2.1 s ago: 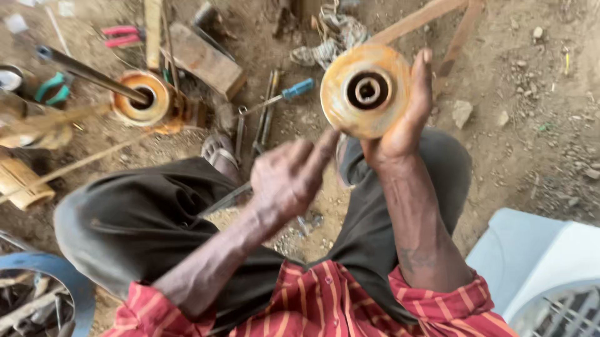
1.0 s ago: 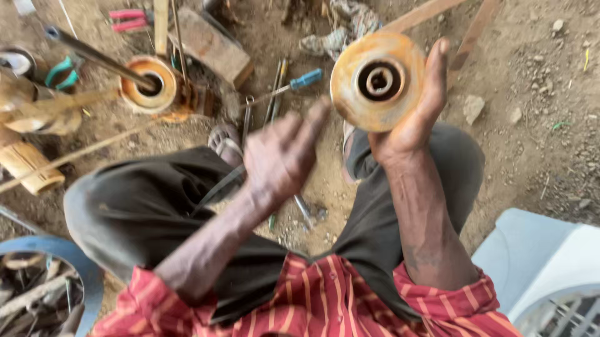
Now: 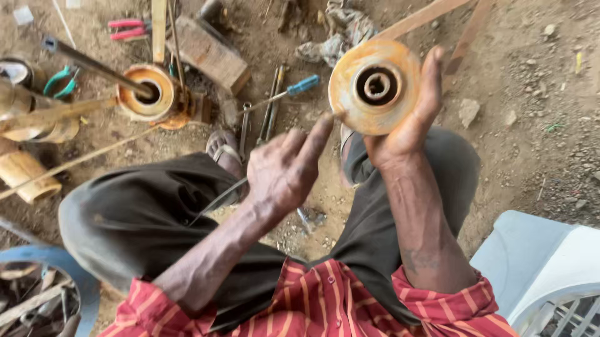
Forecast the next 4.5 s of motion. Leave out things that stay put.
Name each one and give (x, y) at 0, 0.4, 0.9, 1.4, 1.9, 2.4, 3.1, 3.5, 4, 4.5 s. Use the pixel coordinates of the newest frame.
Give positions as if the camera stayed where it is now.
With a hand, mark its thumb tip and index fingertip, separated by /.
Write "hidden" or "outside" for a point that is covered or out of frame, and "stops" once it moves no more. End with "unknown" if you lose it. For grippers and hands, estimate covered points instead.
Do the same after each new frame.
rusty round pump impeller: (375, 87) (373, 81) (373, 81) (376, 79) (376, 80) (377, 83) (376, 77) (367, 86) (371, 83) (357, 84)
thin bent metal wire: (241, 182) (236, 175) (234, 172) (236, 173) (236, 165) (239, 166) (237, 163) (240, 183) (240, 178) (225, 182)
right hand: (447, 56)/(386, 44) (445, 58)/(385, 48) (442, 55)/(385, 49) (445, 54)/(384, 52) (444, 53)/(384, 49) (441, 57)/(383, 51) (444, 52)/(385, 49) (445, 53)/(387, 49) (449, 57)/(388, 47) (432, 51)/(382, 40)

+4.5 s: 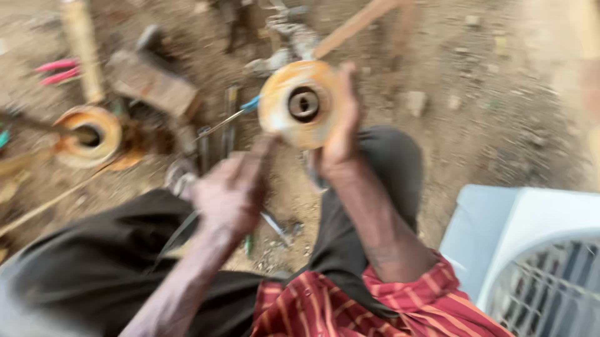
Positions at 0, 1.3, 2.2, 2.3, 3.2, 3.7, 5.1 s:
rusty round pump impeller: (302, 104) (262, 124) (311, 105) (315, 102) (314, 92) (239, 134) (244, 137)
thin bent metal wire: (190, 220) (243, 178) (208, 216) (203, 207) (214, 205) hidden (178, 139)
left hand: (261, 168)/(276, 126) (217, 120)/(227, 126) (261, 154)/(277, 128) (261, 147)/(271, 123) (274, 169)/(290, 135) (214, 129)/(206, 106) (204, 131)/(214, 139)
right hand: (360, 65)/(316, 62) (300, 80)/(257, 99) (368, 69)/(316, 68) (369, 69)/(313, 72) (374, 68)/(340, 54) (238, 153)/(246, 130) (290, 108)/(247, 112)

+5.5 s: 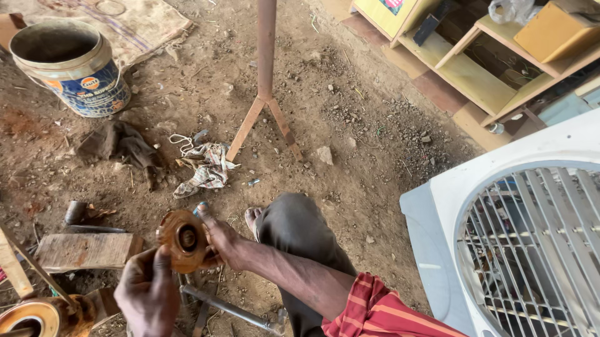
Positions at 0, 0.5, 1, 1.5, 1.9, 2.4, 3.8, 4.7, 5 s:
rusty round pump impeller: (183, 241) (195, 227) (226, 176) (246, 169) (238, 171) (233, 174) (220, 206) (225, 186) (224, 188)
thin bent metal wire: (127, 263) (129, 259) (131, 255) (133, 321) (136, 315) (132, 313) hidden (140, 323) (151, 316)
left hand: (160, 252)/(163, 255) (193, 255)/(169, 238) (171, 246)/(164, 229) (188, 248)/(183, 225) (196, 256)/(191, 228) (194, 251)/(199, 232) (208, 264)/(199, 240) (193, 260)/(189, 252) (203, 256)/(200, 244)
right hand: (207, 205)/(194, 231) (204, 195)/(178, 220) (252, 142)/(195, 153) (273, 141)/(225, 158) (266, 134)/(217, 160) (259, 133)/(208, 164) (234, 162)/(214, 184) (235, 148)/(218, 168) (231, 150)/(218, 169)

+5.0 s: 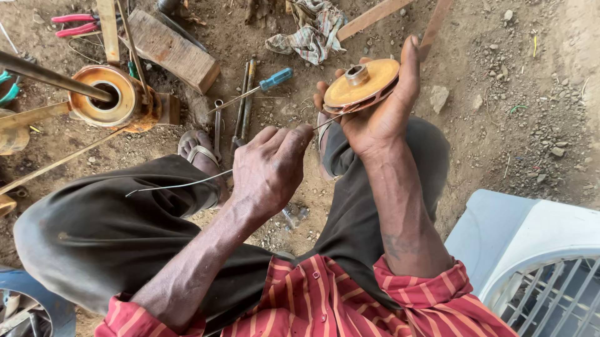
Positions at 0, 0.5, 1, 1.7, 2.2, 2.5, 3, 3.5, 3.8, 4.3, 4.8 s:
rusty round pump impeller: (362, 86) (354, 87) (360, 85) (368, 88) (366, 90) (361, 91) (349, 90) (381, 95) (374, 95) (373, 97) (358, 106)
thin bent metal wire: (229, 171) (246, 171) (237, 174) (243, 183) (244, 184) (244, 190) (240, 189) (246, 187) (239, 185) (230, 184) (242, 182)
left hand: (300, 145)/(307, 131) (305, 148)/(319, 124) (307, 144)/(319, 124) (315, 153)/(320, 138) (312, 151)/(324, 127) (312, 150)/(319, 131) (308, 154)/(316, 133) (321, 155)/(324, 143) (314, 152)/(318, 138) (302, 155)/(315, 126) (306, 158)/(325, 128)
right hand: (420, 45)/(364, 59) (416, 47)/(366, 60) (414, 48)/(368, 58) (418, 54)/(390, 52) (408, 61)/(382, 68) (399, 51)/(381, 60) (380, 56)/(369, 59) (431, 65)/(412, 69) (419, 68)/(408, 71) (417, 67)/(408, 72) (400, 72)/(400, 77)

